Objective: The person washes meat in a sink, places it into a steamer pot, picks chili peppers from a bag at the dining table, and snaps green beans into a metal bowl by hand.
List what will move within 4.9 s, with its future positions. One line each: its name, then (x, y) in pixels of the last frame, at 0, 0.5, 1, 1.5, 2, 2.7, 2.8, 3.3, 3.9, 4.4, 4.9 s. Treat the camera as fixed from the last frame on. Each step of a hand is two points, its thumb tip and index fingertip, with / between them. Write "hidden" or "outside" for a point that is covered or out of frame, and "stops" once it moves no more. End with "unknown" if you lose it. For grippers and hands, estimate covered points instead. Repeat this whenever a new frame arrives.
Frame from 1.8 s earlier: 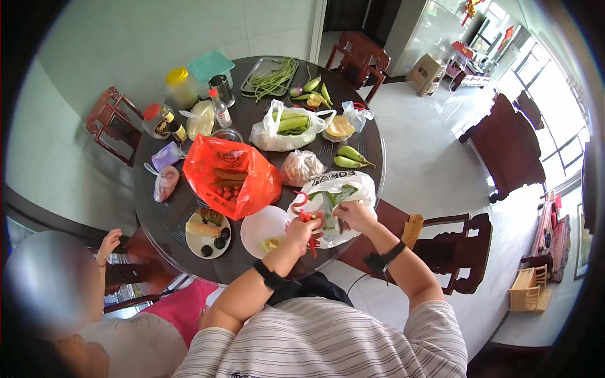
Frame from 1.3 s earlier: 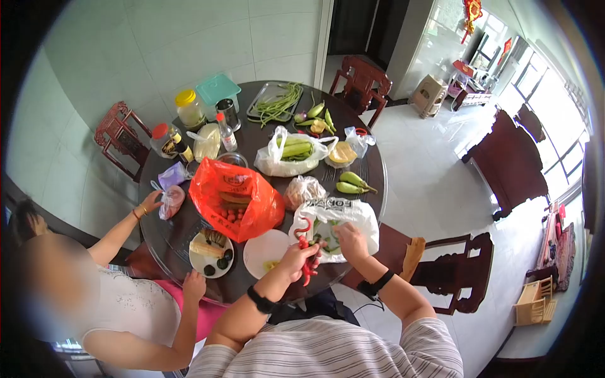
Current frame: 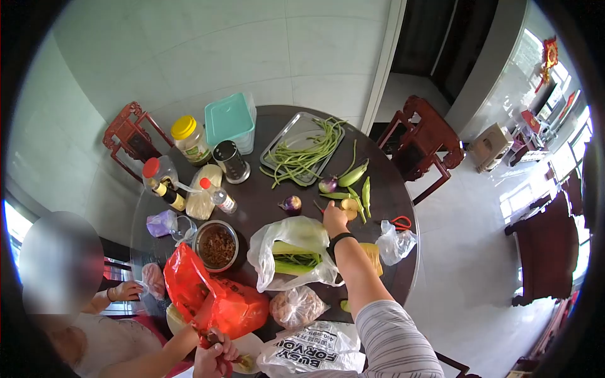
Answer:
bunch of red chili peppers: (216, 348) (246, 363) hidden hidden hidden (90, 366) (89, 370) hidden hidden hidden hidden
pair of red chili peppers: hidden (324, 330) outside hidden hidden hidden hidden hidden hidden hidden hidden
left hand: (218, 346)/(220, 342) (269, 366)/(266, 356) unknown
right hand: (329, 214)/(334, 204) (316, 346)/(309, 325) unknown

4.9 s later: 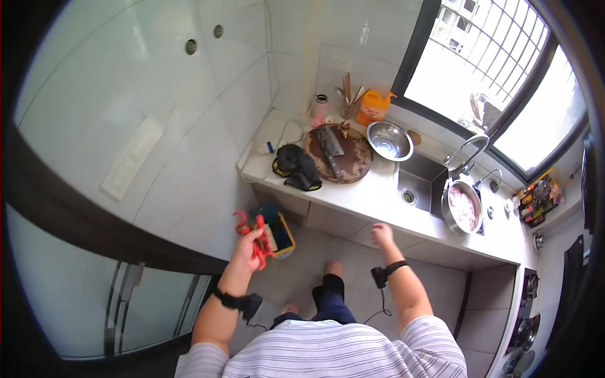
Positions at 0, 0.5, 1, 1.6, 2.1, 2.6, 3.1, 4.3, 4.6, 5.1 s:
bunch of red chili peppers: (257, 238) (299, 152) (315, 138) hidden hidden hidden hidden hidden hidden hidden
round metal bowl: (389, 141) (390, 141) (407, 154) outside hidden hidden hidden hidden hidden hidden
left hand: (260, 229)/(263, 231) (302, 145)/(301, 144) (312, 147)/(311, 147) (411, 212)/(415, 208) outside outside unknown
right hand: (373, 231)/(373, 225) (399, 154)/(398, 160) (416, 176)/(418, 176) outside unknown

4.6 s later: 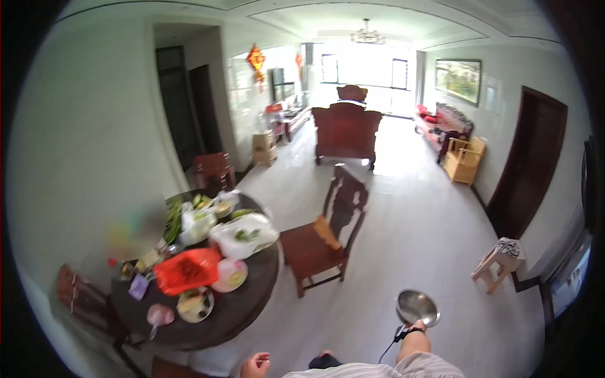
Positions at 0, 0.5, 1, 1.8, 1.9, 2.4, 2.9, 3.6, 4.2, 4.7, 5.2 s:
round metal bowl: (417, 308) (428, 246) (450, 203) (368, 139) (358, 140) (296, 157) (264, 181) (250, 182) (256, 177) (246, 179) (239, 196)
carved wooden chair: (215, 174) (215, 174) (215, 174) (215, 174) (215, 174) (215, 174) (215, 174) (209, 177) (223, 174) (223, 157) hidden
left hand: (269, 361)/(268, 355) (352, 252)/(354, 247) (410, 191)/(410, 188) (364, 153)/(357, 153) (356, 150)/(350, 152) (308, 159)/(305, 164) (279, 176)/(278, 179) (266, 175)/(265, 177) (270, 170)/(270, 173) (262, 171)/(261, 177) (250, 187)/(255, 195)
right hand: (419, 317)/(418, 317) (435, 268)/(432, 267) (463, 218)/(461, 218) (382, 135)/(378, 136) (375, 133)/(372, 135) (336, 148)/(333, 148) (262, 156)/(261, 158) (224, 181)/(223, 182) (237, 164)/(238, 165) (215, 160)/(211, 163) (218, 194)/(224, 193)

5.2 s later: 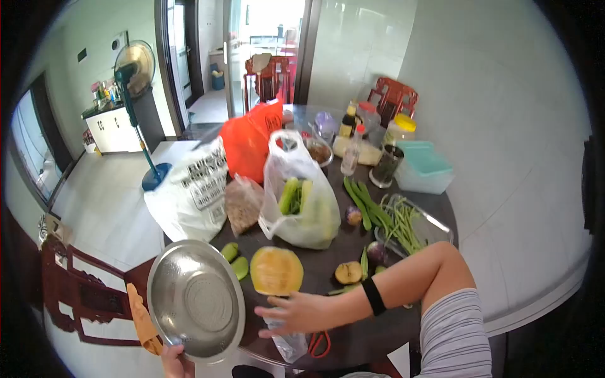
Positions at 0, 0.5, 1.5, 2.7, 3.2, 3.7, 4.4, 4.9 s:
round metal bowl: (196, 301) (291, 345) (260, 368) (326, 324) stops
small clear plastic bag: (288, 340) (352, 243) (313, 231) stops
red-handled scissors: (320, 342) (320, 342) (316, 345) (439, 212) (445, 221) stops
long green bean: (416, 293) (416, 293) (416, 293) (416, 293) (416, 286) (403, 290) stops
left hand: (177, 341)/(167, 320) outside/(264, 370) outside outside/(346, 370) (439, 307)/(445, 296) (417, 321)/(412, 320) (399, 321)/(392, 321) (399, 322)/(394, 318)
right hand: (293, 322)/(268, 326) (376, 244)/(371, 229) (326, 335)/(308, 334) (443, 216)/(443, 208) (435, 299)/(435, 295) (431, 317)/(426, 312) (404, 319)/(402, 316) (413, 302)/(406, 308)

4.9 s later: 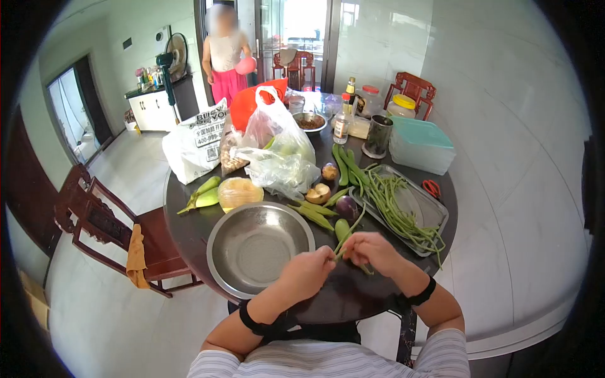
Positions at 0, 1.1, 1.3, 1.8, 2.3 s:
round metal bowl: (261, 250) (283, 246) (307, 248) (302, 252) (302, 252)
long green bean: (351, 232) (200, 266) (229, 263) (244, 239) (269, 253)
left hand: (332, 264)/(328, 259) (120, 202)/(128, 195) (212, 201)/(219, 197) (303, 244)/(297, 237) (291, 258)/(287, 253)
right hand: (355, 245)/(345, 251) (310, 244)/(324, 238) (318, 222)/(328, 221) (311, 246)/(313, 241) (321, 231)/(318, 232)

